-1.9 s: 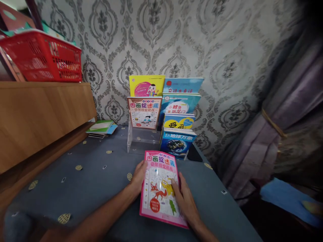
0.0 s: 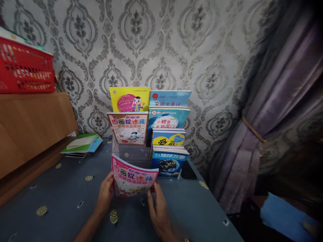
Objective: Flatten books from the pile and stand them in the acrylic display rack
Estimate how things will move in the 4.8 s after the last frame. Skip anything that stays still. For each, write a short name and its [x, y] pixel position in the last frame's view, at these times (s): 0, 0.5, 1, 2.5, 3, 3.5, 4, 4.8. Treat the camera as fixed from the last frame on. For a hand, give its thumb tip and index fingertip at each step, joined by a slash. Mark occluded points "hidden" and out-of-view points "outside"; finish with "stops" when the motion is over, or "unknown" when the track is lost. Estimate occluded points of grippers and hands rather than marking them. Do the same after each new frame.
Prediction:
pink picture book: [133, 179] [131, 178] [124, 170] [126, 117] [127, 124] [128, 127] stops
left hand: [113, 177]/[118, 173] [115, 177]/[118, 176] [107, 163]/[110, 165] [107, 119]/[108, 123] [110, 124]/[112, 127] [112, 128]/[114, 128] [113, 131]/[114, 129] [114, 126]/[115, 128]
right hand: [149, 194]/[149, 180] [148, 191]/[147, 179] [139, 175]/[137, 168] [140, 124]/[140, 124] [142, 127]/[140, 125] [144, 127]/[143, 114] [143, 133]/[142, 119] [142, 139]/[136, 127]

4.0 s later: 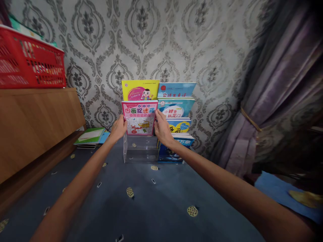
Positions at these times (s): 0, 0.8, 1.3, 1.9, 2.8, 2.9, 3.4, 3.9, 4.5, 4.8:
left hand: [125, 121]/[126, 120] [126, 117]/[126, 119] [125, 118]/[126, 118] [125, 117]/[126, 119] [125, 117]/[126, 119] [124, 117]/[126, 119] [125, 118]/[126, 120] [125, 120]/[124, 117] [101, 152]/[102, 148] [97, 146]/[97, 136]
right hand: [154, 121]/[153, 109] [153, 127]/[147, 117] [149, 134]/[142, 127] [146, 151]/[138, 144] [148, 159]/[141, 153] [149, 160]/[141, 154] [151, 165]/[144, 159] [150, 172]/[144, 166] [153, 176]/[147, 172] [153, 176]/[147, 174]

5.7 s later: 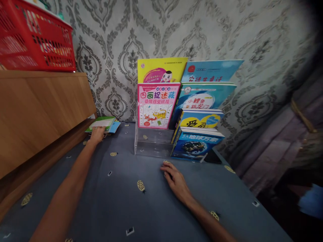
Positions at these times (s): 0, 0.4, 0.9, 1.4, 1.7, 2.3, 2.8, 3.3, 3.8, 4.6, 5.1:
green picture book: [101, 124] [100, 126] [102, 127] [104, 133] [105, 136] [107, 144] [112, 155] [116, 164] [115, 166] [129, 182] [141, 186]
left hand: [102, 132]/[105, 129] [103, 135]/[104, 128] [104, 137]/[106, 131] [101, 145]/[108, 136] [102, 150]/[108, 140] [103, 159]/[111, 149] [107, 169]/[115, 159] [110, 157]/[111, 151] [104, 151]/[104, 149] [116, 159]/[113, 160] [122, 166]/[123, 162]

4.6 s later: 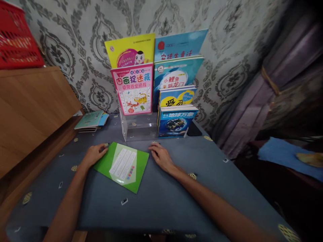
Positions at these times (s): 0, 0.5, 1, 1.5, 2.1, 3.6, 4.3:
green picture book: [123, 165] [134, 167] [152, 175] [170, 178] [178, 178] [183, 172] [183, 172]
left hand: [107, 149]/[106, 151] [115, 154]/[116, 151] [131, 154]/[132, 152] [156, 147]/[158, 146] [168, 171]/[166, 159] [159, 153]/[160, 154] [159, 152]/[161, 153]
right hand: [152, 151]/[146, 149] [158, 149]/[151, 146] [164, 155]/[159, 154] [189, 175]/[182, 172] [194, 174]/[186, 171] [163, 154]/[158, 145] [186, 146]/[178, 142]

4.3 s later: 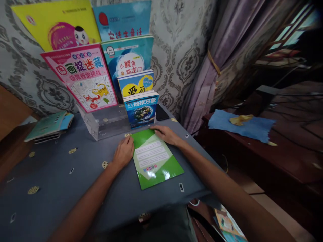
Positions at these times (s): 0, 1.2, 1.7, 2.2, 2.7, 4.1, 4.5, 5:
left hand: [132, 143]/[134, 144] [154, 139]/[159, 133] [159, 142]/[162, 136] [163, 149]/[165, 142] [167, 157]/[169, 149] [159, 196]/[170, 186] [140, 202]/[153, 191] [135, 209]/[147, 195]

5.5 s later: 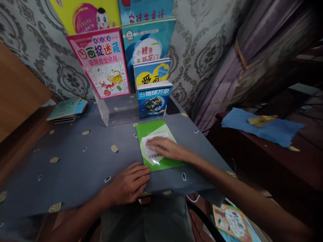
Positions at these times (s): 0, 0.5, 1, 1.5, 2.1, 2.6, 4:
green picture book: [158, 144] [158, 144] [158, 144] [160, 151] [179, 140] [169, 144] [167, 142]
left hand: [143, 184]/[153, 178] [144, 185]/[151, 180] [144, 184]/[151, 180] [141, 157]/[148, 156] [144, 142]/[149, 140] [151, 135]/[145, 142] [155, 142]/[152, 132]
right hand: [152, 147]/[144, 145] [141, 149]/[132, 143] [156, 131]/[153, 124] [163, 146]/[157, 137] [195, 132]/[172, 139] [178, 137]/[185, 142] [144, 134]/[139, 132]

